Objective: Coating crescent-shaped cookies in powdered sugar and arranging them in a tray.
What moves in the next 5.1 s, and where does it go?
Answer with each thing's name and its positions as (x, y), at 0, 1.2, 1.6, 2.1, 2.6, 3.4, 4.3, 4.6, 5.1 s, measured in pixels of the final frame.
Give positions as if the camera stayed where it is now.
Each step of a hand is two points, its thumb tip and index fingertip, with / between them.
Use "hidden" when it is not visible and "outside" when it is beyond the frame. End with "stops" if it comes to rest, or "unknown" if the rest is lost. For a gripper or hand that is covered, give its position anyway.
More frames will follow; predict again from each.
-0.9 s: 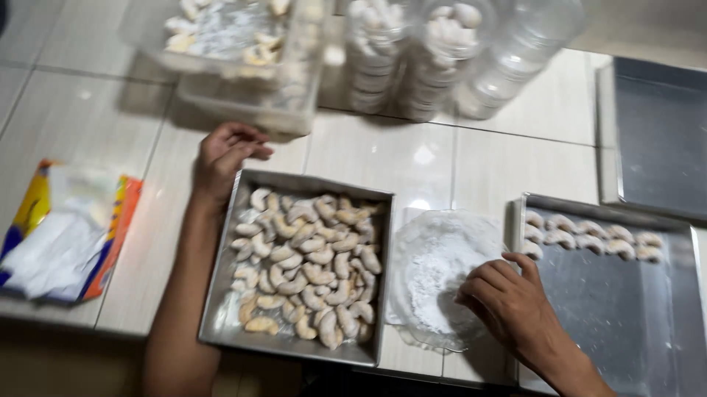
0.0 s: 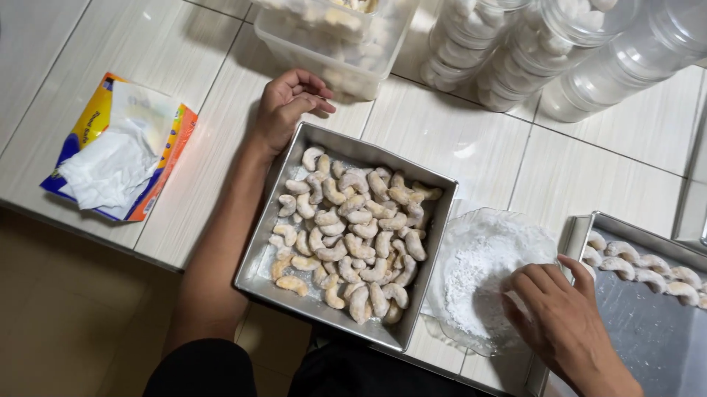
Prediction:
crescent-shaped cookie: (358, 303) hidden hidden (463, 275) (505, 284) (486, 301) (502, 318) (496, 313) (480, 308)
right hand: (506, 301)/(507, 293) (361, 312)/(337, 305) (357, 295)/(342, 293) (465, 284)/(450, 264) (515, 300)/(514, 287) (497, 315)/(494, 300) (522, 323)/(504, 320) (504, 320)/(493, 319) (498, 318)/(481, 308)

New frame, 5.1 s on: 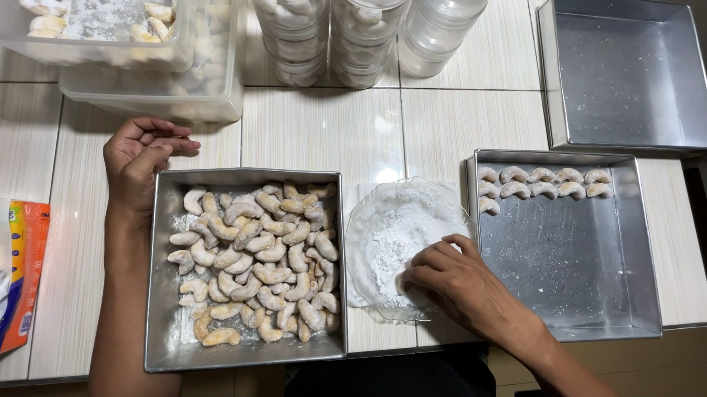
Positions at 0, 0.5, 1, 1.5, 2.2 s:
crescent-shaped cookie: (403, 282) (407, 273) (405, 280) (420, 269) (415, 277)
right hand: (420, 285)/(402, 282) (420, 276)/(408, 273) (424, 284)/(406, 281) (427, 276)/(422, 267) (427, 281)/(424, 273)

